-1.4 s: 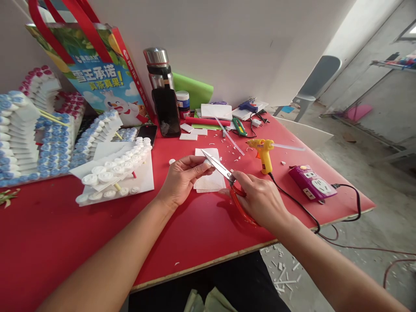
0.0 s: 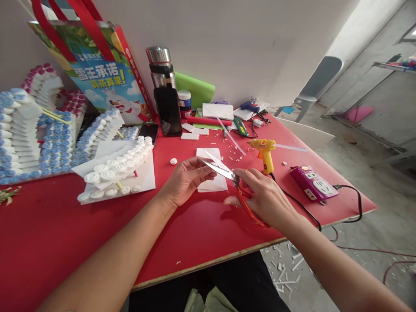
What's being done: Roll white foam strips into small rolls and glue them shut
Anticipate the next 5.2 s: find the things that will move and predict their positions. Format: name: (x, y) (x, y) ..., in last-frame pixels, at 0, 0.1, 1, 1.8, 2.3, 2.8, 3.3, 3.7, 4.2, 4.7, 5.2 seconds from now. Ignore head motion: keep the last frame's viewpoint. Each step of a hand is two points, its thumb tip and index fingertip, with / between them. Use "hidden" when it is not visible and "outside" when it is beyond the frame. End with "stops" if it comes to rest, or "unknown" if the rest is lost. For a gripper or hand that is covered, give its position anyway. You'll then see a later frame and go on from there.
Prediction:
red and yellow handled scissors: (238, 184) (238, 184) (238, 183) (253, 180) (246, 179) (236, 184) stops
small white foam roll: (211, 167) (211, 167) (212, 167) (213, 164) (213, 168) (214, 170) (205, 163) (208, 163) (207, 164) (202, 161) (206, 163)
left hand: (212, 167)/(212, 163) (212, 168)/(212, 163) (212, 167)/(213, 164) (215, 167)/(213, 163) (220, 172)/(213, 172) (219, 175)/(219, 169) (211, 165)/(210, 163) (211, 167)/(213, 163) (211, 168)/(214, 165) (205, 159)/(203, 166) (207, 163)/(209, 165)
right hand: (228, 196)/(234, 177) (228, 196)/(234, 178) (229, 191)/(234, 175) (239, 187)/(247, 173) (237, 183)/(243, 174) (227, 172)/(232, 177) (200, 165)/(213, 171) (206, 172)/(211, 171) (205, 163)/(213, 170) (217, 145)/(214, 157) (216, 150)/(218, 156)

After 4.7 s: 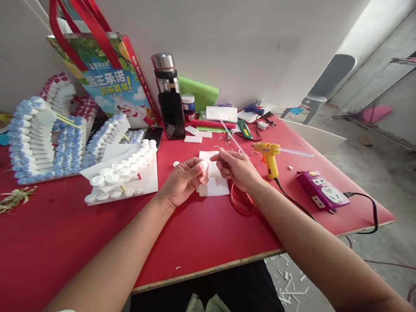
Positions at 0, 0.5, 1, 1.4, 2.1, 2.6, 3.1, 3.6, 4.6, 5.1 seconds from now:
small white foam roll: (203, 166) (208, 167) (209, 169) (207, 169) (191, 155) (187, 161) hidden hidden (190, 163) (190, 163)
left hand: (206, 164)/(205, 171) (209, 168)/(211, 169) (210, 169)/(212, 171) (210, 170)/(209, 170) (196, 158)/(193, 156) (187, 162)/(188, 160) (204, 162)/(207, 154) (206, 166)/(204, 169) (203, 174)/(204, 178) (203, 163)/(205, 157)
right hand: (219, 149)/(216, 161) (218, 155)/(220, 161) (226, 151)/(230, 145) (228, 146)/(239, 164) (222, 150)/(226, 157) (211, 167)/(218, 169) (214, 164)/(209, 161) (210, 167)/(205, 167) (163, 142)/(153, 134) (203, 159)/(206, 167)

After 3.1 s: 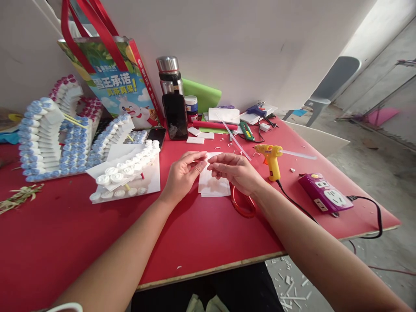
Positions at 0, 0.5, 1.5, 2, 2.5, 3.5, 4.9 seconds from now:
left hand: (206, 163)/(209, 155) (208, 166)/(206, 170) (205, 175)/(206, 179) (205, 163)/(207, 158) (207, 164)/(202, 166) (205, 162)/(202, 165) (185, 151)/(179, 170)
right hand: (216, 165)/(211, 162) (212, 168)/(207, 167) (166, 143)/(156, 135) (206, 160)/(208, 167) (210, 163)/(209, 167) (211, 161)/(206, 164) (199, 193)/(202, 184)

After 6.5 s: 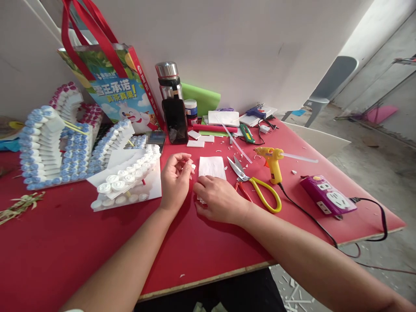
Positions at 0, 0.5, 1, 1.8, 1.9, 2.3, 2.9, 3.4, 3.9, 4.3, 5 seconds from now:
thin white foam sheet: (212, 169) (212, 169) (212, 169) (212, 169) (212, 169) (214, 173) (228, 176) (240, 196) (224, 184) (223, 178) (218, 180)
left hand: (192, 161)/(190, 159) (193, 161)/(191, 158) (193, 162)/(192, 159) (195, 162)/(194, 160) (195, 162)/(194, 160) (195, 162)/(194, 160) (207, 168)/(209, 155) (222, 192)/(219, 196) (216, 178)/(210, 159) (208, 169)/(207, 169) (203, 166)/(206, 168)
right hand: (198, 200)/(199, 196) (209, 185)/(209, 185) (204, 197)/(203, 197) (202, 198)/(202, 196) (203, 198)/(202, 195) (208, 189)/(208, 190) (242, 150)/(242, 157) (223, 160)/(228, 164) (220, 158)/(216, 168) (217, 171)/(220, 170) (219, 167)/(213, 160)

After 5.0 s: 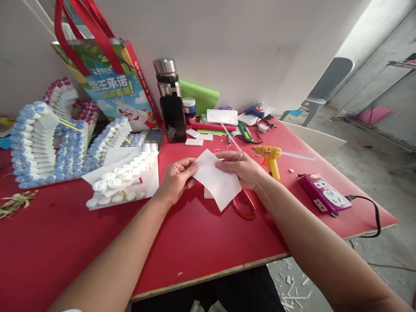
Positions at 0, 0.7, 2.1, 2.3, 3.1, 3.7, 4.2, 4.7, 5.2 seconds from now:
left hand: (201, 164)/(205, 166) (194, 166)/(199, 165) (199, 161)/(200, 176) (201, 163)/(201, 175) (208, 169)/(207, 176) (197, 170)/(206, 166) (203, 170)/(208, 171) (205, 171)/(208, 169) (202, 167)/(206, 168)
right hand: (217, 166)/(211, 159) (219, 163)/(211, 162) (222, 167)/(210, 170) (222, 169)/(209, 171) (213, 172)/(215, 173) (221, 167)/(214, 164) (224, 169)/(215, 167) (219, 167)/(217, 163) (217, 172)/(206, 173)

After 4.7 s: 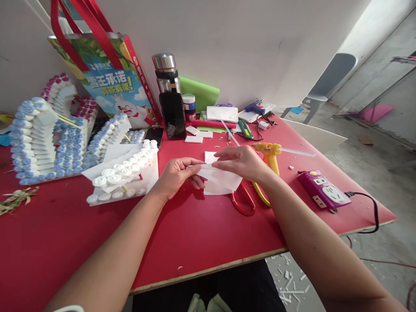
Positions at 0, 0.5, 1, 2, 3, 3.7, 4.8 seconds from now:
thin white foam sheet: (221, 178) (219, 179) (224, 183) (229, 182) (225, 182) (228, 188) (227, 187)
left hand: (204, 167)/(207, 166) (201, 164)/(205, 164) (207, 171)/(210, 174) (210, 170)/(207, 169) (201, 168)/(209, 169) (208, 175)/(203, 184) (210, 169)/(205, 181)
right hand: (218, 164)/(216, 160) (216, 168)/(205, 169) (208, 170)/(207, 178) (208, 169)/(212, 176) (214, 172)/(215, 176) (213, 174)/(218, 179) (212, 170)/(214, 174)

